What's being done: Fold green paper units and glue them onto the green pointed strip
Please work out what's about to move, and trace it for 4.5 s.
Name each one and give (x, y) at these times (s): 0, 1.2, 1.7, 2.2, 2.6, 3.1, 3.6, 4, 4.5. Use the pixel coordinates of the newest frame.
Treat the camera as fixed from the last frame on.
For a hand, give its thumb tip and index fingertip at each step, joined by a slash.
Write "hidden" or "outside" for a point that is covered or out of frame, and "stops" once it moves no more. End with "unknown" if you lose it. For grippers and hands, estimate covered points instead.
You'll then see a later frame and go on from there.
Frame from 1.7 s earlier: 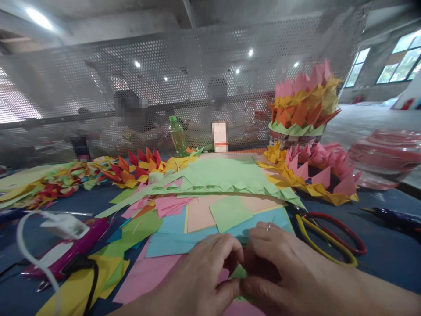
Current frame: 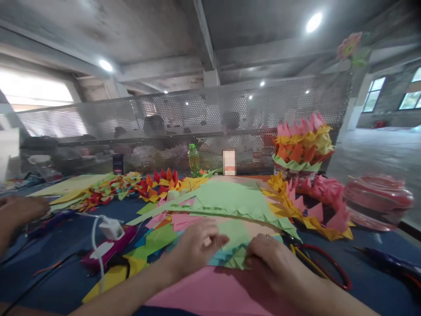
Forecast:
folded green paper unit: (237, 258) (234, 276) stops
green pointed paper strip: (227, 212) (189, 219) (184, 219) (183, 221) (183, 220) (185, 219) (186, 217) (187, 219) (192, 218)
dark blue hot glue gun: (395, 266) (395, 266) outside outside outside (417, 259) (382, 285) (367, 284) (359, 294)
left hand: (227, 232)/(216, 249) (261, 232)/(259, 224) (268, 241)/(268, 232) (272, 239)/(265, 237) (272, 240)/(272, 247) (279, 244)/(276, 243) (283, 248)/(286, 247) (287, 256)/(292, 250) (286, 256)/(302, 254)
right hand: (253, 255)/(251, 269) (252, 278)/(249, 281) unknown

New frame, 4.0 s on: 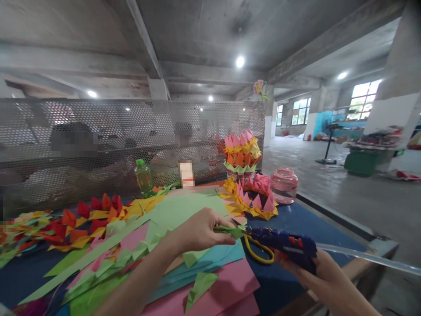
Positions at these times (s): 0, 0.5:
dark blue hot glue gun: (289, 243) (287, 253)
right hand: (279, 259)/(278, 262) (280, 269)/(277, 269)

